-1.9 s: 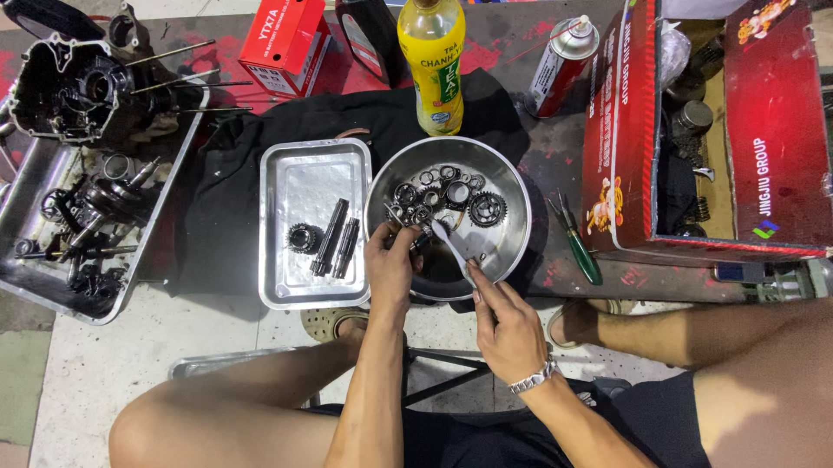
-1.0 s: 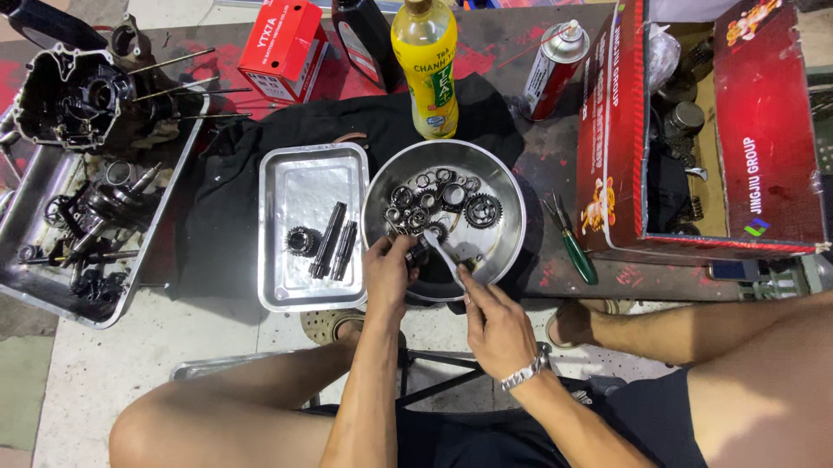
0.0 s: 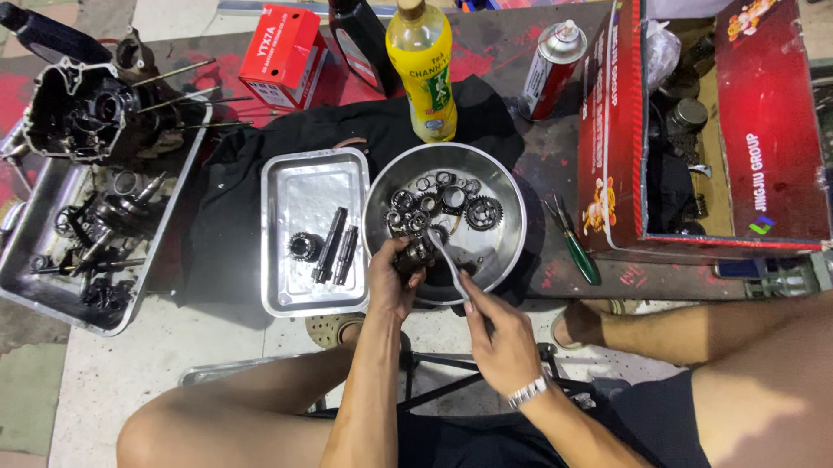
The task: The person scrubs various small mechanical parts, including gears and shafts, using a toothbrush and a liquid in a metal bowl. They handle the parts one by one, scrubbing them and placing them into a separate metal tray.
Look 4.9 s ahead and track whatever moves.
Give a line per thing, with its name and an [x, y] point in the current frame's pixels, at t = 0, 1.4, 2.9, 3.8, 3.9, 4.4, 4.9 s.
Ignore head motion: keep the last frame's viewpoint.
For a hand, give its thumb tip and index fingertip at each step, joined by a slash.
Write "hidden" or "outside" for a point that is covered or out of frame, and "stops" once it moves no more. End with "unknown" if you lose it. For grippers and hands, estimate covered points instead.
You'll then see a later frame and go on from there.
white toothbrush: [452, 266] [458, 269] [469, 269] [440, 255] [441, 262] [467, 265] [466, 250]
right hand: [469, 302]/[464, 271] [467, 295]/[460, 275] [486, 289]/[482, 273] [460, 291]/[453, 263] [460, 302]/[452, 272] [479, 294]/[482, 267] [478, 278]/[476, 273]

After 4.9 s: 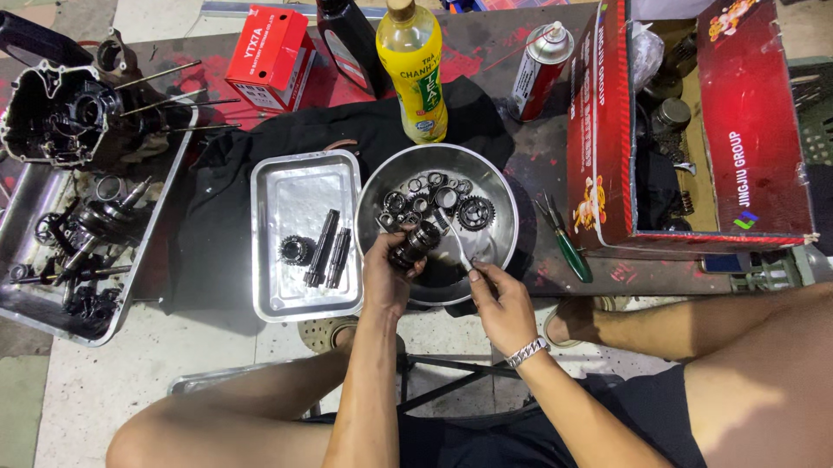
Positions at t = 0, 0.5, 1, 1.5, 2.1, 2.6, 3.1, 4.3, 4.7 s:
white toothbrush: [459, 246] [457, 252] [473, 238] [485, 226] [491, 231] [506, 249] [516, 232] [542, 223] [535, 222]
dark grooved gear shift drum: [415, 246] [422, 245] [437, 255] [448, 261] [457, 262] [464, 269] [479, 257] [492, 245] [482, 256]
metal shift fork with ring collar: [446, 199] [446, 199] [446, 199] [446, 199] [446, 199] [446, 199] [446, 199] [432, 241] [450, 258]
left hand: [395, 235]/[412, 227] [405, 231]/[421, 233] [431, 237]/[433, 246] [463, 279]/[454, 243] [455, 278]/[447, 252] [430, 283]/[422, 265] [399, 246]/[392, 239] [422, 259]/[412, 226] [442, 274]/[440, 232]
right hand: [472, 274]/[470, 268] [467, 274]/[463, 270] [470, 267]/[470, 276] [482, 258]/[472, 256] [484, 256]/[478, 261] [489, 265]/[484, 268] [492, 255]/[491, 259] [516, 248]/[511, 251] [511, 257]/[504, 259]

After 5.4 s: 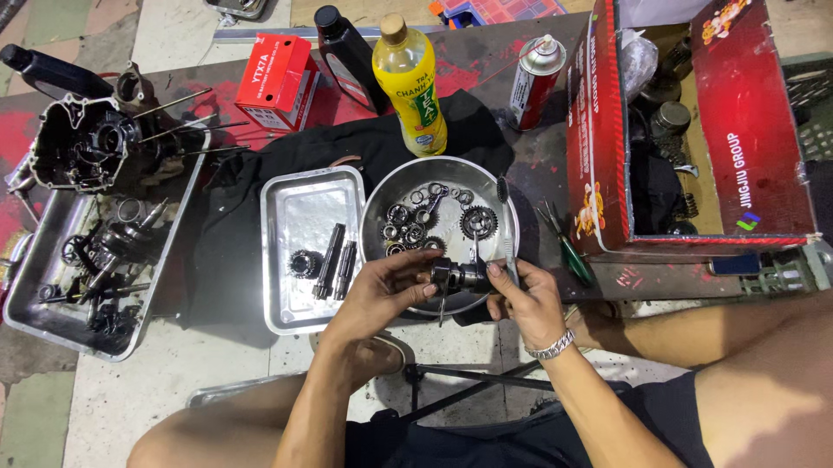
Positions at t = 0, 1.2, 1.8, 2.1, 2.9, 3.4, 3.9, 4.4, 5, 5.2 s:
white toothbrush: [508, 234] [493, 239] [507, 231] [509, 231] [509, 231] [484, 242] [495, 239] [489, 241] [500, 231] [498, 232]
metal shift fork with ring collar: [442, 278] [447, 282] [427, 262] [419, 249] [443, 262] [440, 276] [443, 273] [442, 276] [402, 254] [415, 259]
left hand: [435, 294]/[441, 252] [442, 293]/[442, 264] [437, 279]/[428, 254] [409, 260]/[409, 236] [445, 282]/[432, 247] [453, 306]/[443, 258] [451, 303]/[444, 255] [455, 302]/[446, 257] [425, 283]/[404, 254] [426, 270]/[412, 260]
right hand: [492, 268]/[486, 276] [482, 267]/[473, 279] [492, 260]/[482, 268] [493, 261]/[485, 271] [488, 268]/[484, 269] [471, 279]/[471, 273] [477, 277]/[476, 270] [472, 284]/[474, 268] [483, 273]/[481, 262] [480, 274]/[479, 261]

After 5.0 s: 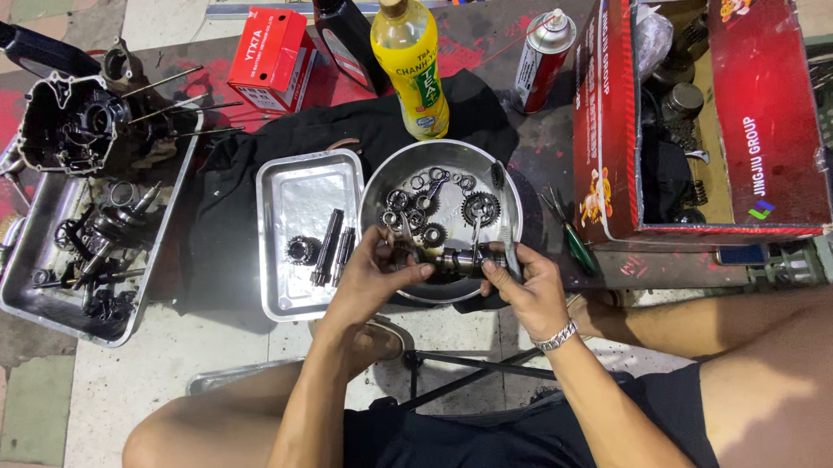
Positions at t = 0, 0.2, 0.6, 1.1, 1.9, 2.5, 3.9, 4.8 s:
white toothbrush: [505, 221] [502, 221] [502, 225] [500, 232] [516, 214] [540, 219] [542, 220] [536, 208]
metal shift fork with ring collar: [402, 244] [417, 250] [435, 253] [444, 259] [469, 265] [462, 268] [461, 269] [456, 263]
left hand: [427, 274]/[404, 245] [427, 261]/[412, 250] [435, 275]/[431, 244] [439, 280]/[436, 249] [483, 299]/[459, 251] [479, 293]/[459, 248] [473, 297]/[456, 252] [468, 293]/[448, 251]
right hand: [486, 265]/[484, 252] [484, 265]/[483, 252] [481, 269]/[485, 250] [478, 276]/[486, 254] [506, 266]/[495, 251] [502, 270]/[495, 247] [501, 271]/[499, 253] [516, 253]/[496, 237]

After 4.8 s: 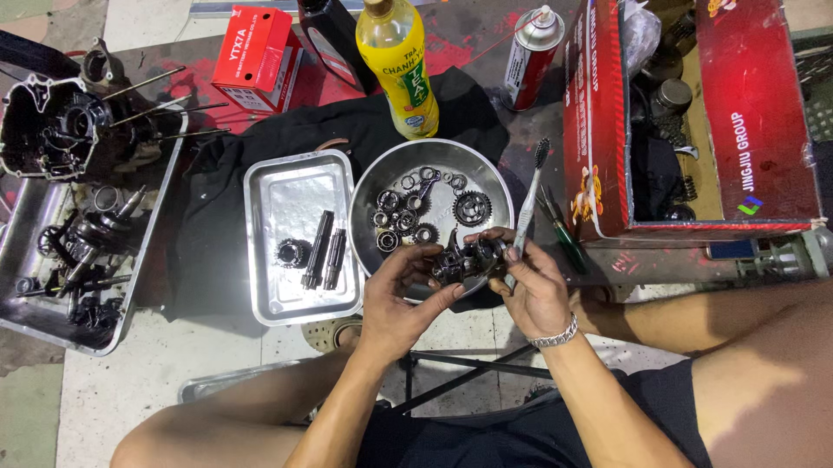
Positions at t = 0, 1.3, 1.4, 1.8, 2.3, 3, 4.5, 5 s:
white toothbrush: [528, 204] [533, 221] [534, 219] [533, 221] [541, 217] stops
dark grooved gear shift drum: [474, 259] [490, 251] stops
metal shift fork with ring collar: [449, 261] [409, 229] [415, 230] [417, 232] [423, 266] [431, 266] [428, 262] [418, 246]
left hand: [461, 291]/[441, 249] [399, 236]/[405, 217] [402, 238]/[415, 221] [398, 243]/[414, 223] [409, 284]/[418, 257] [410, 273]/[408, 243] [430, 274]/[414, 257] [401, 236]/[411, 254]
right hand: [509, 250]/[489, 235] [525, 238]/[511, 242] [524, 238]/[511, 242] [525, 238]/[510, 244] [533, 231]/[521, 236] stops

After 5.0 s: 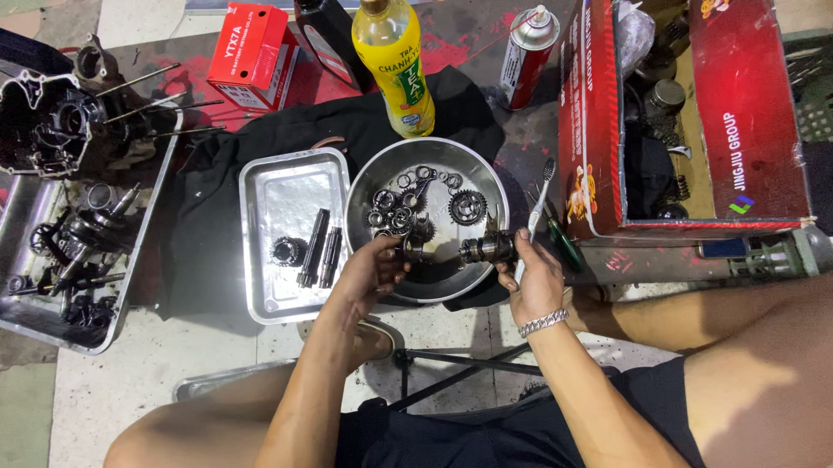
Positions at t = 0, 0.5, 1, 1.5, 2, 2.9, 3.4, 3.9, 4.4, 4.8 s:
white toothbrush: [535, 214] [535, 215] [532, 212] [530, 210] [526, 210] [524, 212] [523, 211] [520, 212] [458, 184] [433, 175]
dark grooved gear shift drum: [487, 248] [486, 249] [484, 249] [483, 248] [480, 252] [478, 253] [476, 254] [475, 254] [435, 228] [419, 218]
metal shift fork with ring collar: [413, 247] [408, 242] [407, 241] [390, 242] [385, 237] [403, 235] [412, 232] [410, 233] [351, 237] [369, 244]
left hand: [396, 237]/[405, 255] [389, 232]/[406, 254] [389, 229]/[409, 256] [390, 232]/[383, 231] [388, 238]/[382, 237] [410, 249]/[391, 215] [416, 248]/[399, 215] [412, 246]/[396, 216] [369, 234]/[356, 236] [376, 239]/[373, 250]
right hand: [522, 232]/[514, 240] [521, 233]/[513, 240] [513, 233]/[507, 243] [512, 232]/[505, 242] [509, 235]/[501, 245] [508, 236]/[501, 245] [506, 237]/[499, 246] [503, 237]/[497, 245] [447, 206]/[457, 216] [436, 197]/[446, 188]

